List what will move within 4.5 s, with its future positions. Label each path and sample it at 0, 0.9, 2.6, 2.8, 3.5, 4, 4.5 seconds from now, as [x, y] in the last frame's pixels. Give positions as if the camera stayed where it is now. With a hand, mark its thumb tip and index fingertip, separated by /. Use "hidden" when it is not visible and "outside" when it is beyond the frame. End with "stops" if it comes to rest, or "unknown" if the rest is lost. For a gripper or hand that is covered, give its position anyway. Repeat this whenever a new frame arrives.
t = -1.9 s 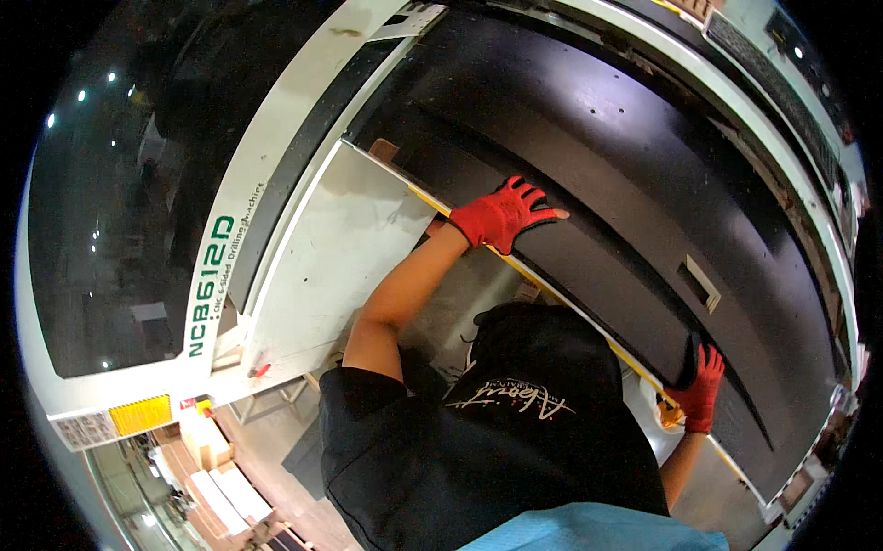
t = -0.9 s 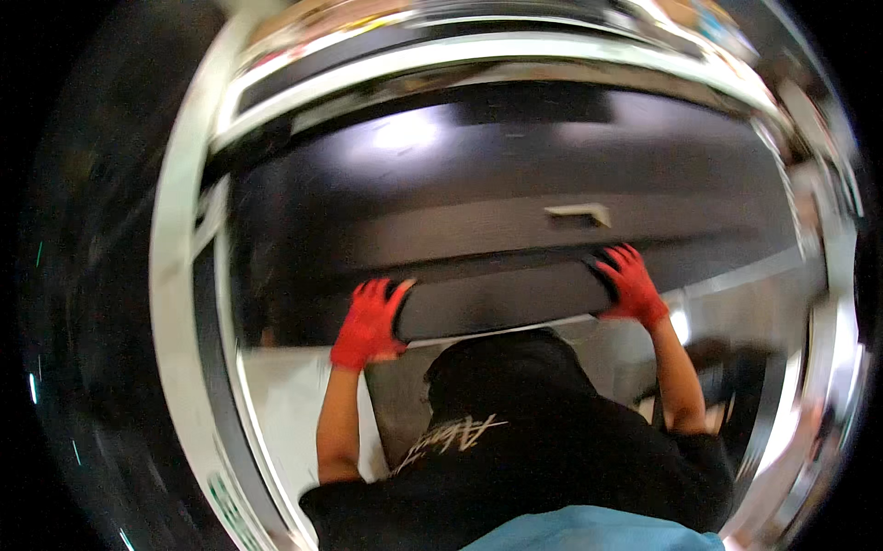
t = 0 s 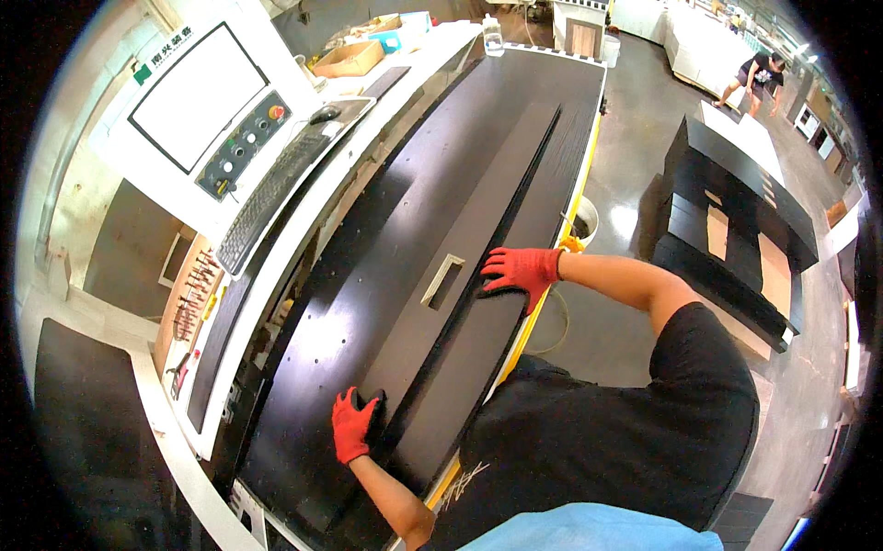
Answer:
long plain black panel: [472, 347] [478, 348] [487, 331] [488, 335] [489, 343] [490, 342] [480, 345]
left hand: [376, 400]/[351, 388] [428, 346]/[397, 321] [438, 333]/[400, 317] [439, 335]/[400, 318] [437, 339]/[399, 320] stops
right hand: [530, 312]/[483, 291] [531, 310]/[486, 288] [538, 293]/[493, 271] [540, 297]/[496, 273] [536, 302]/[495, 278] [537, 304]/[494, 281] [533, 308]/[491, 286]

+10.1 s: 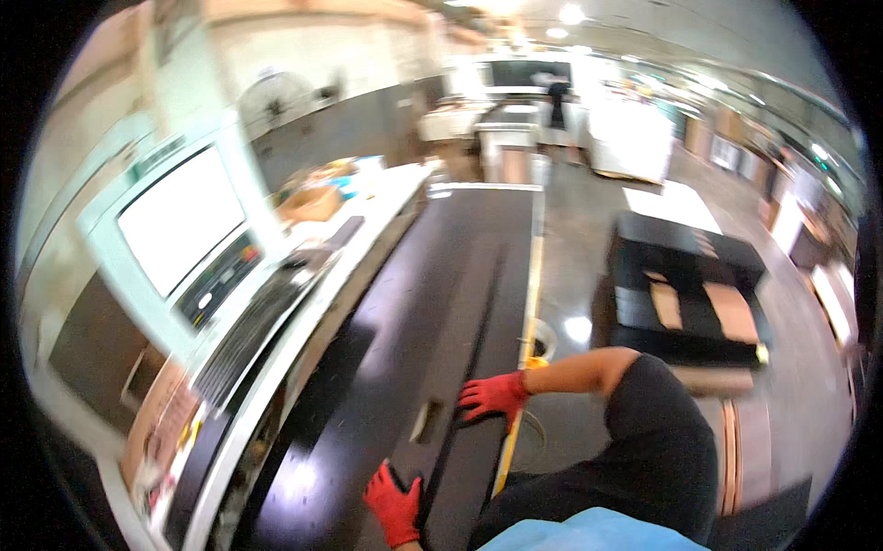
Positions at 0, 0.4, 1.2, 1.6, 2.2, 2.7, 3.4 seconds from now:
left hand: [420, 482]/[384, 464] [406, 479]/[375, 458] [418, 477]/[381, 462] [410, 472]/[378, 466] stops
right hand: [512, 432]/[462, 421] [505, 433]/[455, 418] [495, 432]/[459, 412] [463, 429]/[457, 410] [455, 427]/[446, 410] [471, 433]/[460, 416] [467, 431]/[454, 415]

